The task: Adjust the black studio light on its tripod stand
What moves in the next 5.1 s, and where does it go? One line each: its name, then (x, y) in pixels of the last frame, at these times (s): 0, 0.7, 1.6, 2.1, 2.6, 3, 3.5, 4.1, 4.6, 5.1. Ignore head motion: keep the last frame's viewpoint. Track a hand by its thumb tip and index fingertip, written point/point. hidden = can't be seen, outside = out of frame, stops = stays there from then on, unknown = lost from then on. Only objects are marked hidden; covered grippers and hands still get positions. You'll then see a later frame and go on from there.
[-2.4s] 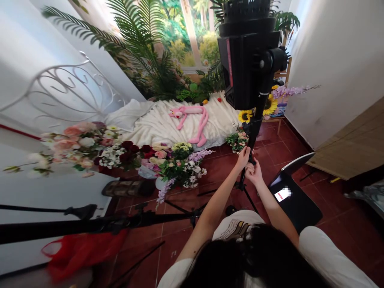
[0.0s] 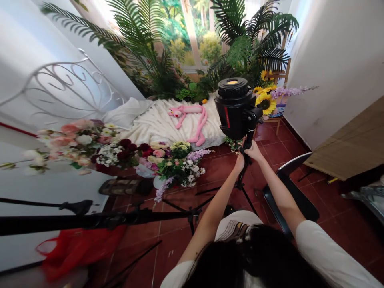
black LED studio light with red stripe on tripod stand: (236, 110) (241, 108) (241, 107) (241, 107) (240, 106) (240, 106) (234, 121) stops
right hand: (244, 149)/(244, 144) (248, 164)/(256, 157) (251, 159)/(256, 165) (247, 162)/(255, 165) (247, 158)/(255, 168) (248, 162)/(252, 171) (221, 174)/(228, 178) (141, 199)/(153, 203) (146, 199)/(136, 202) unknown

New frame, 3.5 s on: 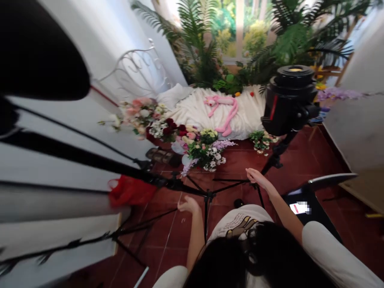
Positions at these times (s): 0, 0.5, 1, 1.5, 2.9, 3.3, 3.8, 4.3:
black dome reflector lamp on tripod stand: (39, 48) (1, 42) outside outside (10, 18) (19, 20) (11, 18) (10, 21)
left hand: (186, 196)/(181, 198) (173, 181)/(172, 179) stops
right hand: (245, 169)/(250, 175) (177, 171)/(185, 177) (180, 172)/(172, 172) unknown

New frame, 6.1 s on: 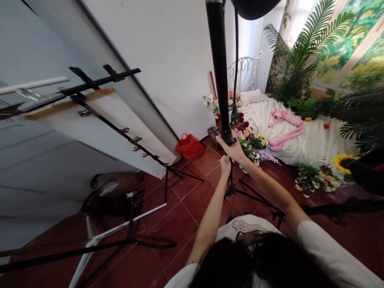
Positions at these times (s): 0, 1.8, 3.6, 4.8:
black LED studio light with red stripe on tripod stand: (368, 170) (368, 170) (368, 170) outside
black dome reflector lamp on tripod stand: (252, 8) (253, 12) (257, 15) hidden
right hand: (217, 137)/(219, 132) (233, 153)/(232, 160) (233, 152)/(237, 159) (338, 222)/(332, 222)

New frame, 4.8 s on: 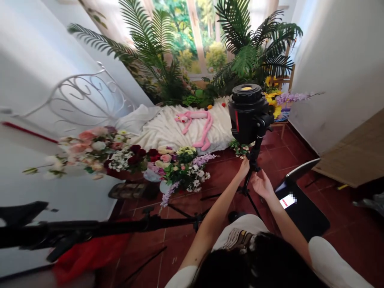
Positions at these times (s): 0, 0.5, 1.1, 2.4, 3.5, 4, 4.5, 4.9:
black LED studio light with red stripe on tripod stand: (249, 114) (249, 114) (248, 114) (250, 67) stops
right hand: (259, 170)/(257, 173) (260, 168)/(263, 175) (258, 173)/(265, 172) (247, 139)/(256, 128) (258, 165)/(262, 176) (254, 170)/(263, 173) (254, 166)/(263, 175) (256, 169)/(260, 177)

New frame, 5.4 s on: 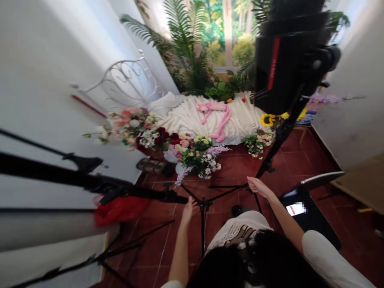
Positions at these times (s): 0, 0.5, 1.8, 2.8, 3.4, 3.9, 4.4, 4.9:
left hand: (191, 197)/(197, 199) (153, 199)/(154, 191) (153, 194)/(162, 189) (152, 194)/(162, 188) (147, 202)/(160, 186) (158, 196)/(152, 189) (162, 194)/(164, 189) (161, 194)/(166, 189)
right hand: (247, 178)/(252, 183) (189, 185)/(200, 184) (156, 189)/(168, 185) (101, 206)/(94, 183) (124, 203)/(135, 194) (133, 208)/(136, 197) (171, 194)/(164, 187) (167, 182)/(163, 185)

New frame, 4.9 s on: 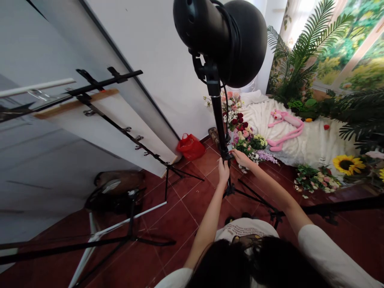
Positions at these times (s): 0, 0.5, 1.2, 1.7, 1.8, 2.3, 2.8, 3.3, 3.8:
black dome reflector lamp on tripod stand: (222, 38) (225, 40) (220, 40) (223, 39) (224, 39) (225, 40) (243, 69) stops
left hand: (225, 159)/(227, 158) (225, 159)/(227, 158) (224, 160)/(226, 158) (225, 159)/(227, 158) (225, 159)/(227, 158) (225, 161)/(224, 158) (278, 174)/(277, 173) (341, 204)/(341, 207) (340, 203)/(337, 208)
right hand: (232, 154)/(228, 154) (227, 152)/(229, 152) (233, 153)/(225, 160) (231, 150)/(230, 157) (231, 151)/(233, 158) (235, 156)/(236, 162) (290, 190)/(288, 191) (322, 226)/(321, 224) (335, 221)/(331, 230)

